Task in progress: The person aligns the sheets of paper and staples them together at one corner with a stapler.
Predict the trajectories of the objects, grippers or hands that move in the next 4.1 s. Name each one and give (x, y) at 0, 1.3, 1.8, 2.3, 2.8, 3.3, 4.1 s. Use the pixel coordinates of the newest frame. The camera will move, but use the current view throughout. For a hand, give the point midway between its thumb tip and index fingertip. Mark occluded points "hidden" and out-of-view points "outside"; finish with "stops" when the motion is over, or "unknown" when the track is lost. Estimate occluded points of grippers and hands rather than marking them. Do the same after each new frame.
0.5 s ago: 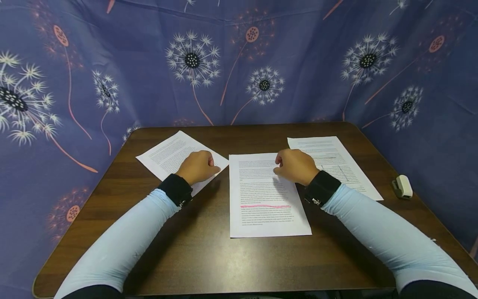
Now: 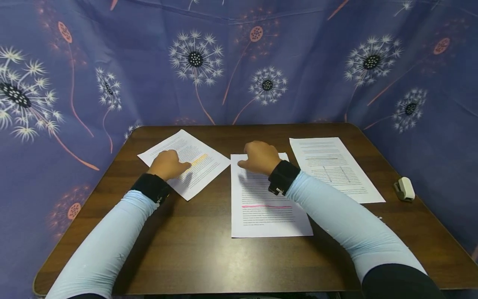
left hand: (186, 168) (171, 175) (172, 175) (169, 175) (163, 168) (157, 165) (158, 152)
right hand: (247, 160) (215, 155) (217, 158) (218, 156) (218, 153) (217, 151) (220, 145)

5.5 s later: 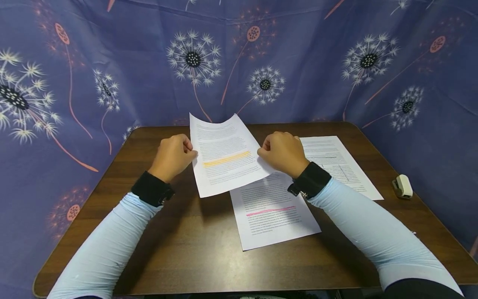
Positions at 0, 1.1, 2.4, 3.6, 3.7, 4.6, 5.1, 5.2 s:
printed sheet with orange highlight: (226, 155) (261, 179) (267, 198) stops
left hand: (194, 152) (231, 174) (239, 196) (239, 198) (239, 197) (246, 187) (274, 171) (278, 168)
right hand: (270, 152) (309, 186) (314, 204) (312, 207) (312, 208) (312, 202) (329, 176) (333, 169)

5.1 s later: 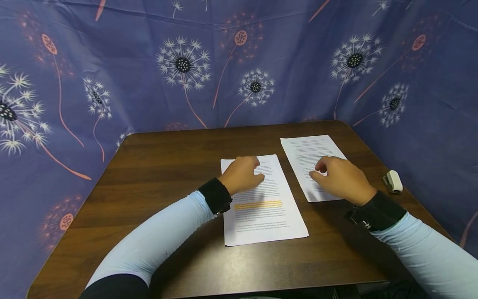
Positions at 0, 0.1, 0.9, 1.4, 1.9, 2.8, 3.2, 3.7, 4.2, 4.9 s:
printed sheet with blue lines: (323, 164) (323, 164) (323, 164) (323, 166) (323, 166) (322, 166) (322, 167) (321, 166) (322, 167) (312, 158)
left hand: (265, 172) (270, 168) (306, 175) (313, 176) (311, 171) (310, 170) (306, 172) (304, 170) (302, 166) (285, 160)
right hand: (319, 174) (323, 167) (351, 158) (353, 156) (350, 159) (345, 163) (345, 163) (344, 163) (351, 157) (348, 151)

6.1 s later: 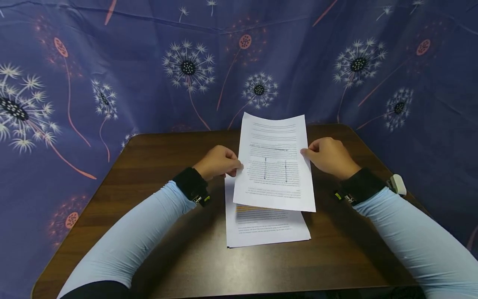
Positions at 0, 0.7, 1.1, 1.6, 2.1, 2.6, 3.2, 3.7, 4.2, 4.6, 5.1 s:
printed sheet with blue lines: (275, 163) (262, 179) (261, 189) (260, 194) stops
left hand: (245, 169) (232, 192) (231, 204) (231, 209) (232, 210) (230, 212) (229, 209) (230, 194) stops
right hand: (311, 153) (295, 168) (292, 177) (292, 182) (292, 185) (293, 186) (293, 185) (290, 174) (287, 175) stops

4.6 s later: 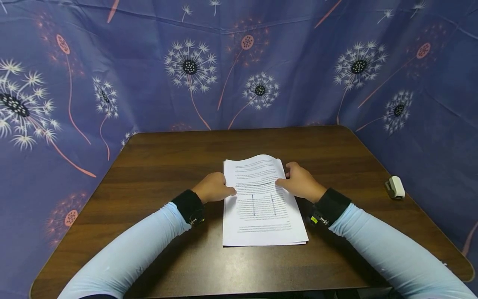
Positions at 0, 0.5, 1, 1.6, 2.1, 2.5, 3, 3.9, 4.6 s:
printed sheet with blue lines: (260, 198) (260, 197) (260, 198) (260, 194) (257, 164) (257, 151) (256, 148) (255, 152) (250, 166)
left hand: (235, 194) (235, 194) (234, 193) (233, 190) (234, 146) (232, 141) (234, 142) (238, 153) (235, 163)
right hand: (287, 174) (287, 172) (286, 170) (282, 164) (289, 137) (292, 131) (287, 136) (283, 148) (330, 141)

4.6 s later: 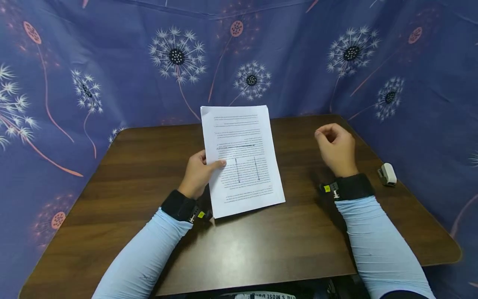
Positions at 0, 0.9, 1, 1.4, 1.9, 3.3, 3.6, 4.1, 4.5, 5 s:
printed sheet with blue lines: (243, 159) (244, 180) (244, 180) (245, 179) (246, 181) (246, 191) stops
small white stapler: (388, 174) (380, 165) (376, 163) (323, 153) (285, 156) (271, 155) (271, 156) hidden hidden hidden
left hand: (227, 157) (231, 175) (231, 175) (231, 175) (232, 177) (220, 188) (215, 189) (227, 174) (230, 183) (230, 183)
right hand: (324, 132) (392, 172) (387, 169) (331, 152) (292, 153) (277, 149) (275, 137) (264, 139) stops

